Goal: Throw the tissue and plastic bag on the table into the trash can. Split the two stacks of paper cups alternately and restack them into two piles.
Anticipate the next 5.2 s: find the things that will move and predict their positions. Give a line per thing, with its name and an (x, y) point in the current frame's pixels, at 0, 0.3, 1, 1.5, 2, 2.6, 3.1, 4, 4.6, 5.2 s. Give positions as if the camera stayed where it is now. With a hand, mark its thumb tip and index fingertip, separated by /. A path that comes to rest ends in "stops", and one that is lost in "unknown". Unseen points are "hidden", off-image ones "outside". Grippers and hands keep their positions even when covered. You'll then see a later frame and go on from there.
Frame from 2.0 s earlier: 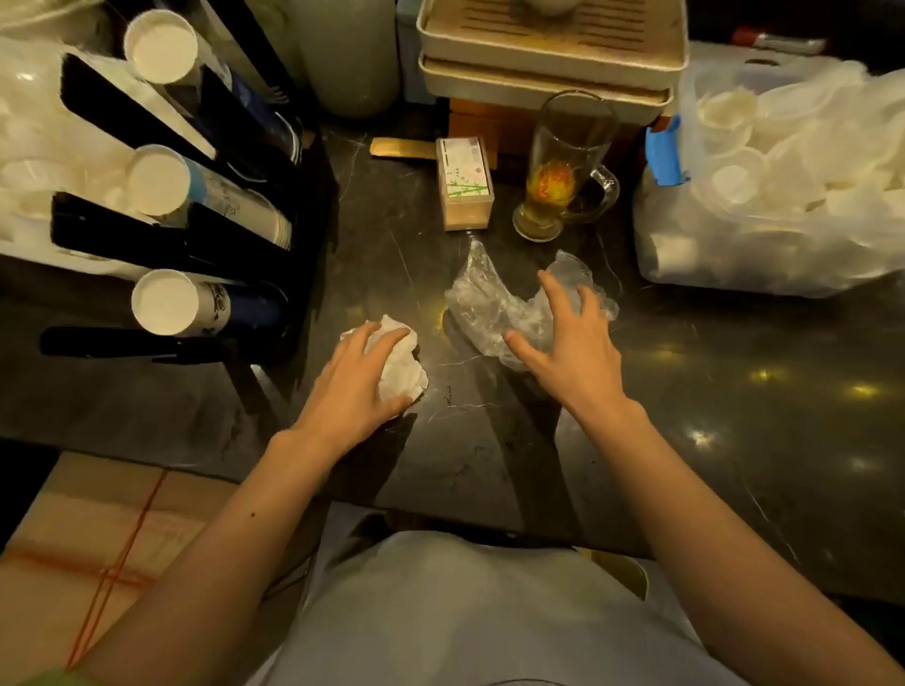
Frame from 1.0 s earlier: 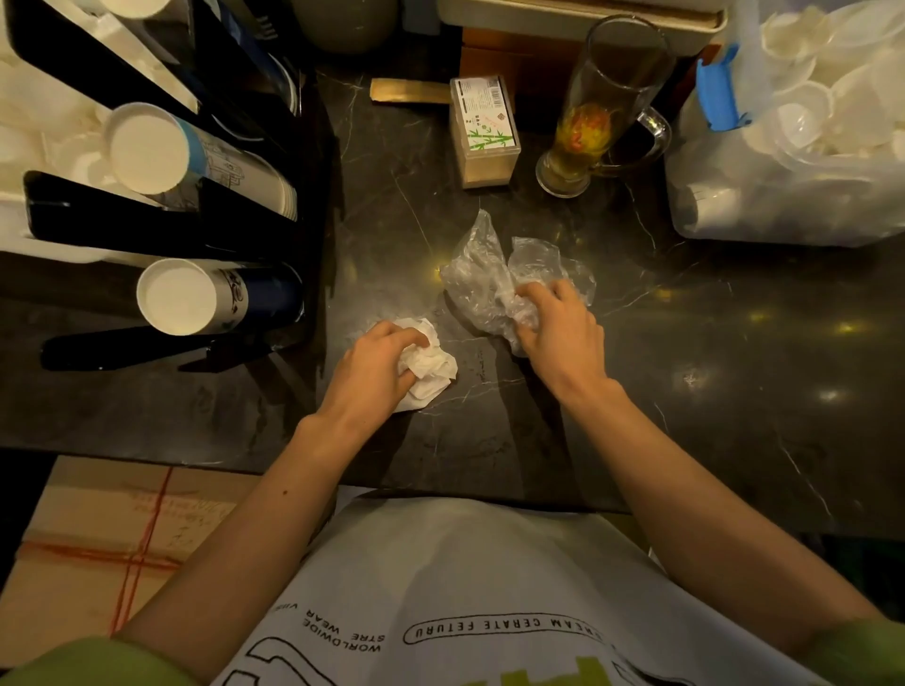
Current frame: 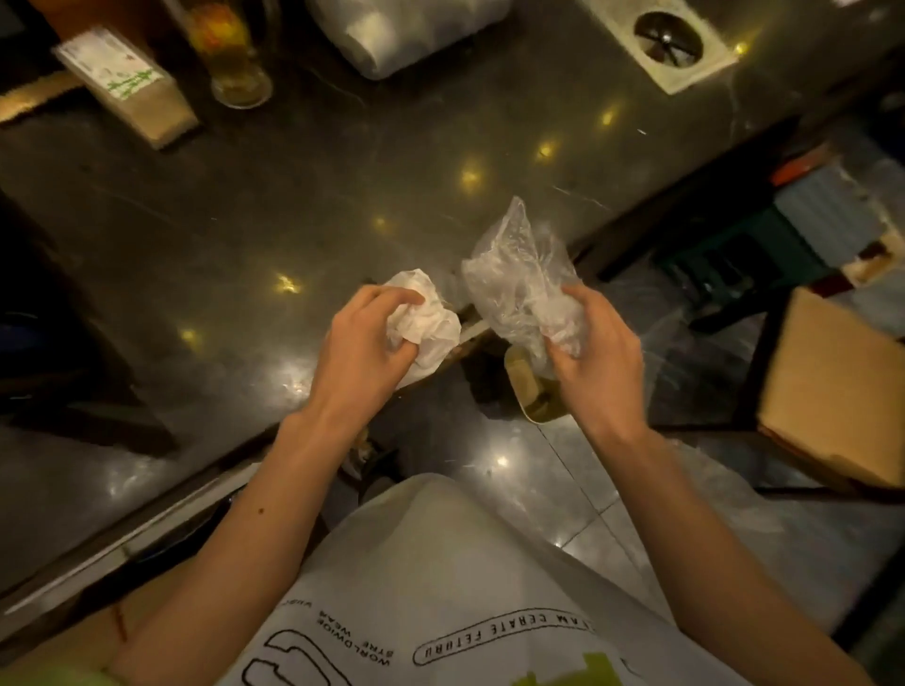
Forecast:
crumpled white tissue: (424, 324) (534, 396) (587, 413) (562, 406) (534, 406) (510, 393) (504, 381) (512, 369) stops
clear plastic bag: (520, 283) (663, 402) (714, 437) (634, 394) (590, 390) (549, 379) (544, 379) (538, 387) stops
left hand: (414, 340)/(422, 299) (585, 452)/(602, 413) (655, 438)/(664, 408) (615, 400)/(612, 379) (579, 392)/(571, 379) (535, 379)/(530, 367) (530, 373)/(521, 359) (586, 367)/(580, 360) (806, 340)/(793, 323) outside
right hand: (542, 336)/(565, 285) (700, 474)/(730, 434) (753, 498)/(769, 460) (677, 420)/(681, 396) (622, 401)/(626, 389) (568, 388)/(580, 376) (556, 383)/(573, 374) (601, 373)/(603, 361) (830, 357)/(842, 334) outside

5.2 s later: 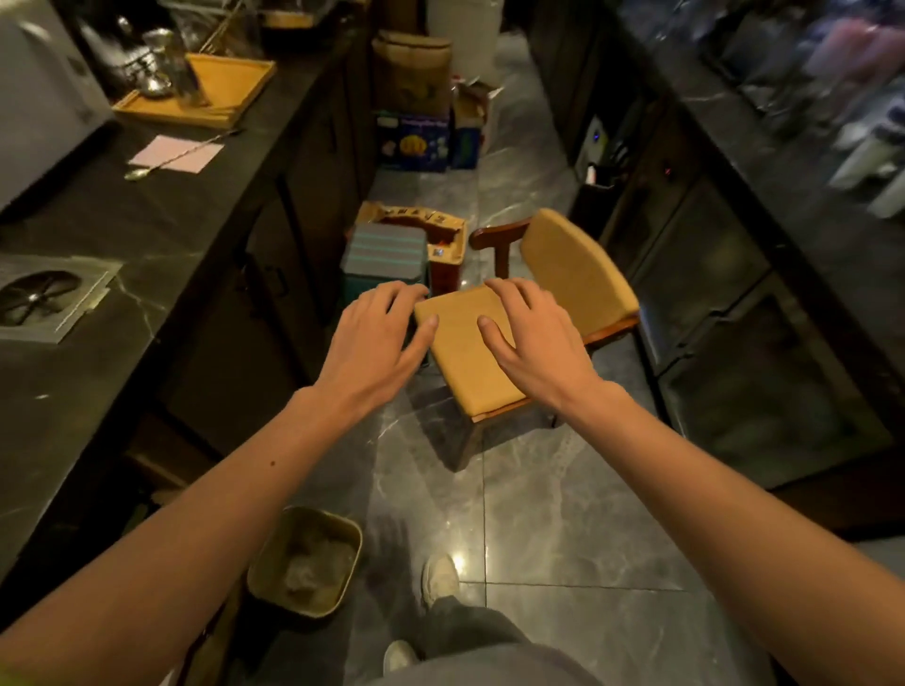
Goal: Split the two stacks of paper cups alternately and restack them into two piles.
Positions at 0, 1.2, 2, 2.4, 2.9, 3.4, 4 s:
white paper cup: hidden outside outside outside outside (904, 187) (889, 196)
left hand: (433, 317)/(423, 292) outside outside outside outside outside outside
right hand: (483, 317)/(490, 280) outside outside outside outside outside outside

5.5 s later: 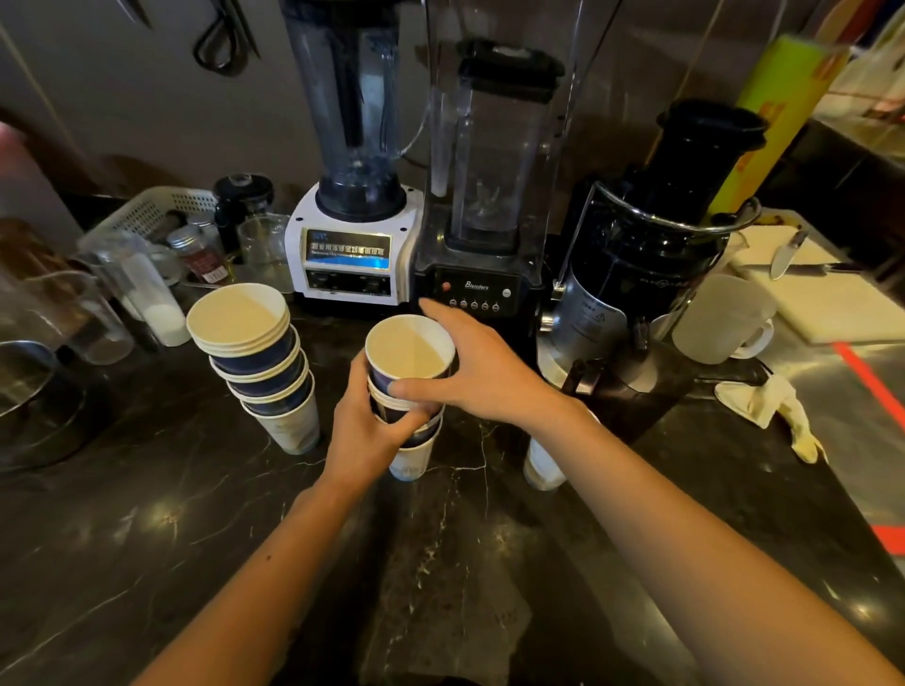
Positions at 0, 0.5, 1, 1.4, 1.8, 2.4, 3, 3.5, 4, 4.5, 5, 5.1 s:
blue paper cup: (412, 362) (505, 266) (479, 392) (462, 398) stops
white paper cup: hidden (401, 372) (402, 372) (403, 373) (391, 375) (518, 315) (564, 433) (555, 428) (555, 428) hidden hidden hidden
white paper cup: hidden hidden hidden hidden hidden (385, 384) (397, 384) (384, 389) (465, 322) (572, 407) (528, 428) (528, 428)
blue paper cup: hidden (402, 412) (401, 412) (399, 415) (394, 413) (398, 414) (401, 415) (391, 415) (400, 393) (403, 393) stops
left hand: (432, 401)/(382, 340) (431, 406)/(384, 346) (431, 412)/(384, 350) (432, 416)/(390, 358) (428, 417)/(388, 358) (427, 419)/(386, 359) (429, 420)/(386, 359) (426, 421)/(387, 361) (428, 420)/(388, 361) (427, 421)/(385, 361) (433, 439)/(395, 371) (435, 441)/(398, 372)
right hand: (391, 381)/(420, 297) (531, 244)/(584, 193) (469, 393)/(497, 337) (410, 387)/(415, 331) (395, 397)/(404, 384) (566, 305)/(576, 290) (552, 454)/(576, 400) (415, 412)/(408, 406) (555, 309)/(544, 299) (611, 423)/(602, 414) (486, 417)/(483, 375) (442, 421)/(432, 386)

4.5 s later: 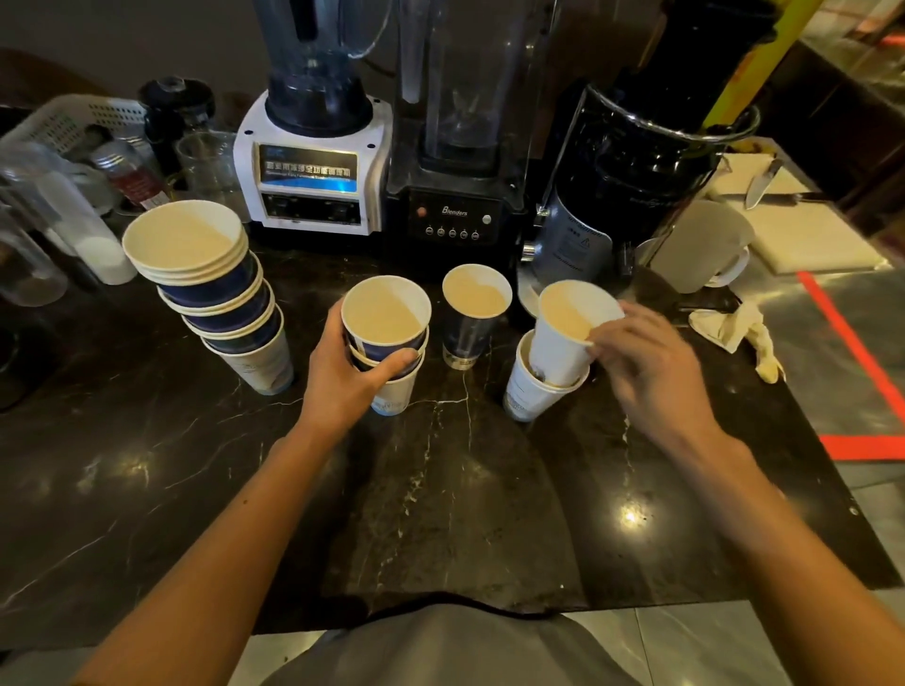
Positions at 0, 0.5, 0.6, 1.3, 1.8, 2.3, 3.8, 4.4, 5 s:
white paper cup: (570, 330) (533, 345) (533, 345) (533, 345) (533, 345) (533, 345) hidden hidden hidden
blue paper cup: (386, 322) (390, 326) (393, 323) (500, 232) (471, 279) (471, 279) (471, 279) hidden hidden
white paper cup: hidden hidden hidden (383, 332) (380, 336) (393, 341) (545, 349) stops
blue paper cup: hidden hidden hidden (363, 367) (361, 376) (377, 381) (403, 313) (473, 280) (475, 291)
white paper cup: (393, 395) (391, 400) (393, 399) (390, 397) (386, 402) (403, 408) (406, 393) (407, 373) (439, 363)
left hand: (411, 354)/(363, 293) (418, 373)/(374, 304) (421, 375)/(377, 305) (412, 370)/(362, 305) (410, 383)/(367, 320) (423, 389)/(386, 326) (424, 394)/(385, 330) (423, 394)/(384, 330) (454, 378)/(419, 302)
right hand: (599, 351)/(591, 342) (474, 347)/(469, 305) (427, 353)/(415, 317) (530, 234)/(523, 225) (425, 336)/(412, 314) (432, 358)/(428, 361) (456, 315)/(447, 310) (501, 306)/(487, 293) (469, 379)/(458, 367)

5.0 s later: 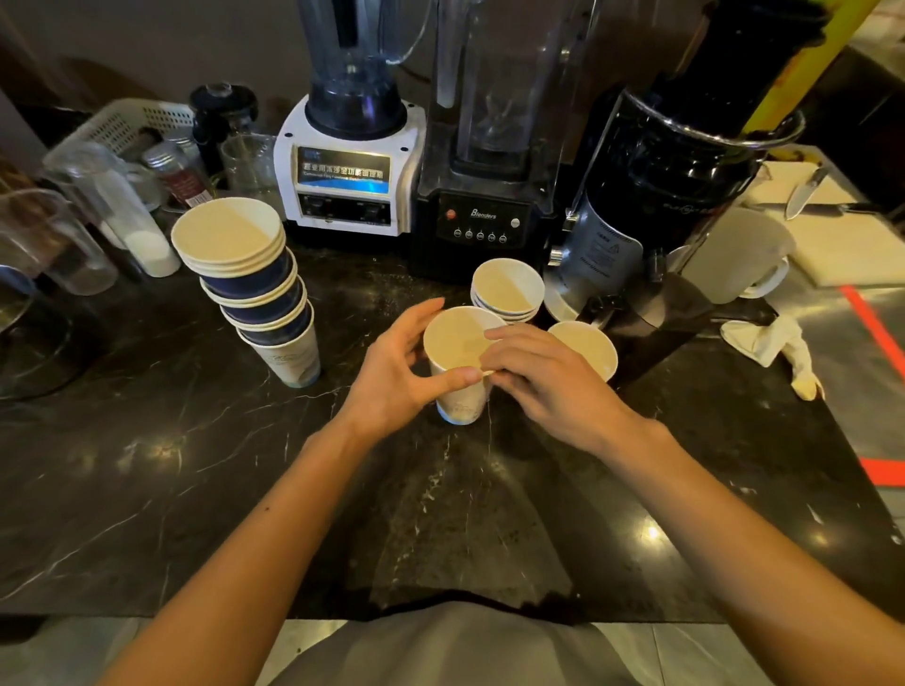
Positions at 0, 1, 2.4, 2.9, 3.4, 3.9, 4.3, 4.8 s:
white paper cup: (462, 362) (576, 350) (580, 349) (580, 349) hidden hidden hidden hidden
white paper cup: (226, 232) (226, 232) (400, 281) (484, 193) (588, 310) (560, 341) (560, 341) hidden
white paper cup: hidden hidden hidden (393, 289) (401, 286) (401, 287) (395, 266) (605, 304)
blue paper cup: (247, 281) (247, 281) (402, 332) (395, 328) (394, 329) (399, 329) (398, 322) (402, 298)
blue paper cup: (263, 310) (263, 310) (391, 355) (420, 354) stops
blue paper cup: (277, 332) hidden (412, 377) stops
white paper cup: (293, 362) (293, 362) (407, 400) stops
left hand: (476, 377)/(444, 302) (317, 294)/(220, 214) (438, 347)/(379, 263) (428, 330)/(366, 260) (421, 330)/(362, 262) (426, 338)/(369, 267) (419, 337)/(378, 272) (418, 338)/(370, 271)
right hand: (491, 379)/(481, 367) (583, 391)/(575, 378) (438, 312)/(431, 300) (599, 205)/(589, 203) (634, 328)/(621, 322) (506, 328)/(499, 293) (455, 263)/(441, 264) (650, 308)/(641, 305)

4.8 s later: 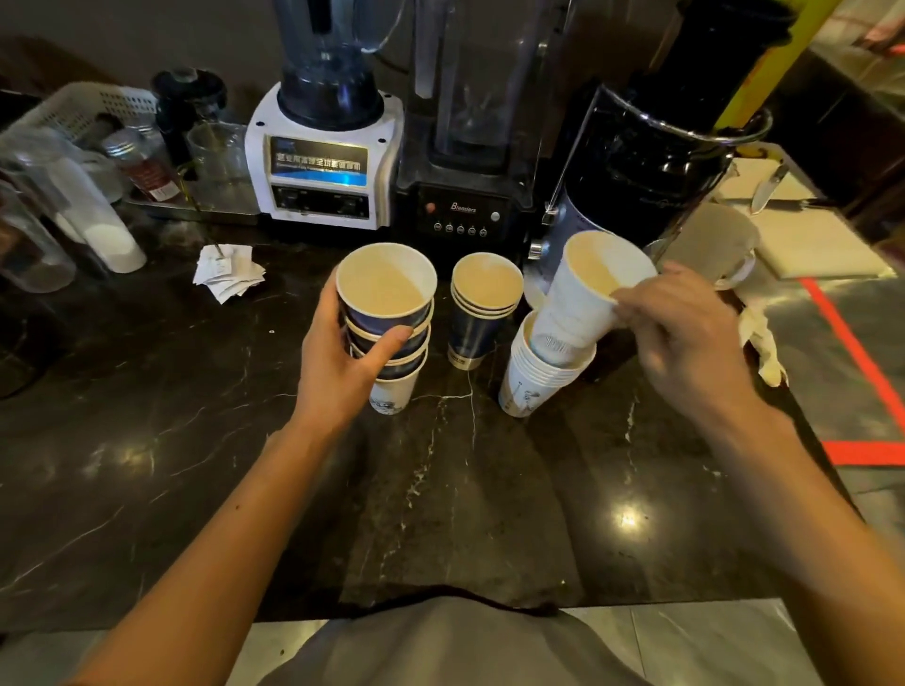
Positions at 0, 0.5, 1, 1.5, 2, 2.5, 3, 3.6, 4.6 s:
white paper cup: (590, 296) (560, 328) (560, 328) (560, 328) (560, 328) hidden hidden hidden hidden
blue paper cup: (386, 291) (391, 293) (504, 147) (486, 274) (486, 274) (486, 274) (486, 274) hidden hidden
white paper cup: hidden hidden (388, 306) (390, 307) (429, 241) (583, 300) (560, 333) stops
blue paper cup: (407, 344) (373, 347) (378, 347) (380, 348) (383, 330) (389, 319) (394, 321) (500, 251) (488, 271)
white paper cup: hidden hidden hidden hidden hidden hidden hidden (388, 328) (602, 219)
blue paper cup: (400, 368) (400, 368) (397, 369) (402, 369) (401, 368) (403, 365) (381, 370) (379, 367) (400, 344)
left hand: (402, 332)/(352, 264) (408, 347)/(363, 277) (402, 347)/(351, 278) (401, 353)/(355, 284) (398, 351)/(358, 282) (397, 352)/(351, 281) (405, 380)/(365, 312) (399, 372)/(358, 307) (407, 378)/(367, 309)
right hand: (631, 299)/(622, 297) (450, 332)/(439, 283) (572, 157)/(560, 137) (457, 311)/(442, 281) (494, 235)/(475, 223) (618, 325)/(600, 316) (419, 353)/(405, 337) (521, 269)/(508, 260) (671, 217)/(653, 205)

